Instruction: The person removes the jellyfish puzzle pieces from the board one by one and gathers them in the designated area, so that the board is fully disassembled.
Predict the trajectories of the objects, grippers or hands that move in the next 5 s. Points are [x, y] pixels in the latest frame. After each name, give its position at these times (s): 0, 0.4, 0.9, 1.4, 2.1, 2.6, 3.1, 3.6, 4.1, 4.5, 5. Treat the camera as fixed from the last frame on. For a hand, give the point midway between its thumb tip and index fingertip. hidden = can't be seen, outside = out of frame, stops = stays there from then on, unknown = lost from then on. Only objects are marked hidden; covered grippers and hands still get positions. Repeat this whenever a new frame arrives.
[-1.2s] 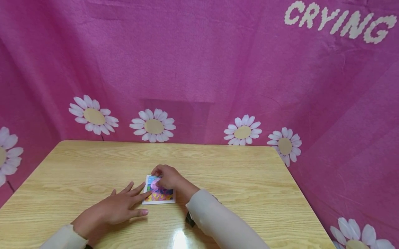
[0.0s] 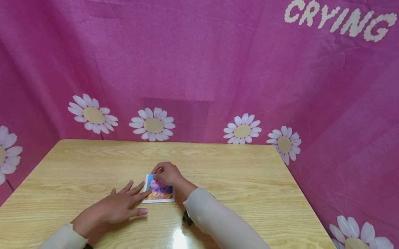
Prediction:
blue and pink top-left corner puzzle piece: [152, 178] [152, 178] [157, 176] [167, 176] [181, 177] stops
right hand: [158, 174] [159, 173] [164, 170] [174, 170] [187, 172] [187, 172] [187, 173] [187, 172] [181, 171] [173, 172] [164, 176]

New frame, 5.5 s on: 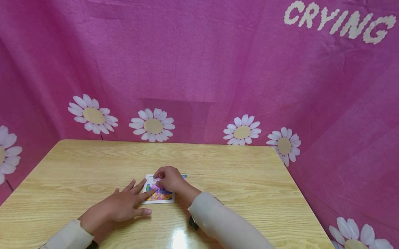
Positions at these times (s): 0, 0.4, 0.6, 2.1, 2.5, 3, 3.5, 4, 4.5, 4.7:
pink puzzle piece with jellyfish face: [158, 180] [159, 179] [159, 179] [159, 179] [160, 178] [168, 176] [181, 176] [190, 177] [193, 178] [194, 178]
right hand: [160, 179] [160, 180] [161, 180] [166, 174] [167, 172] [175, 171] [186, 171] [196, 172] [199, 174] [199, 174]

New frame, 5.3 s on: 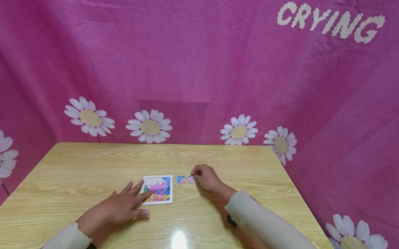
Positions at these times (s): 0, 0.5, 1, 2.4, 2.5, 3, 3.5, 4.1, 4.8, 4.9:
right hand: [196, 174] [195, 174] [191, 174] [167, 182] [167, 183] [168, 184] [167, 177] [168, 178] [171, 175] [173, 174]

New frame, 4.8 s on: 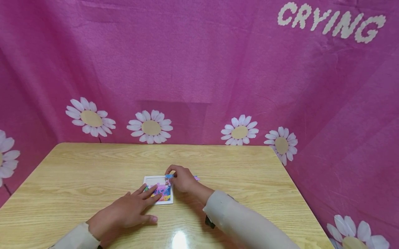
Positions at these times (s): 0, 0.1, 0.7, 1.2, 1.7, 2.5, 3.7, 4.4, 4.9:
blue top-right corner puzzle piece: [169, 178] [170, 178] [181, 176] [191, 175] [200, 175] [206, 176] [205, 177] hidden hidden
right hand: [172, 175] [173, 175] [183, 174] [193, 173] [202, 172] [207, 174] [206, 174] [201, 173] [191, 173]

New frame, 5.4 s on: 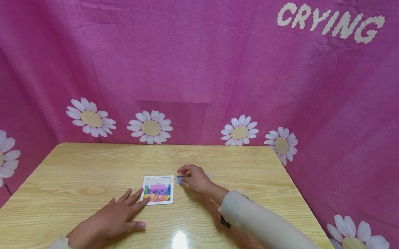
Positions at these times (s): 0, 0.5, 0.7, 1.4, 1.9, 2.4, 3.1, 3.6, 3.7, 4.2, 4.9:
green and blue edge puzzle piece: [148, 190] [148, 190] [148, 190] [148, 190] [148, 190] [148, 189] [148, 189] [150, 187] [152, 186] [162, 186] [176, 189]
right hand: [183, 174] [172, 177] [168, 178] [158, 184] [158, 186] [158, 186] [155, 185] [157, 182] [159, 182] [168, 182] [181, 186]

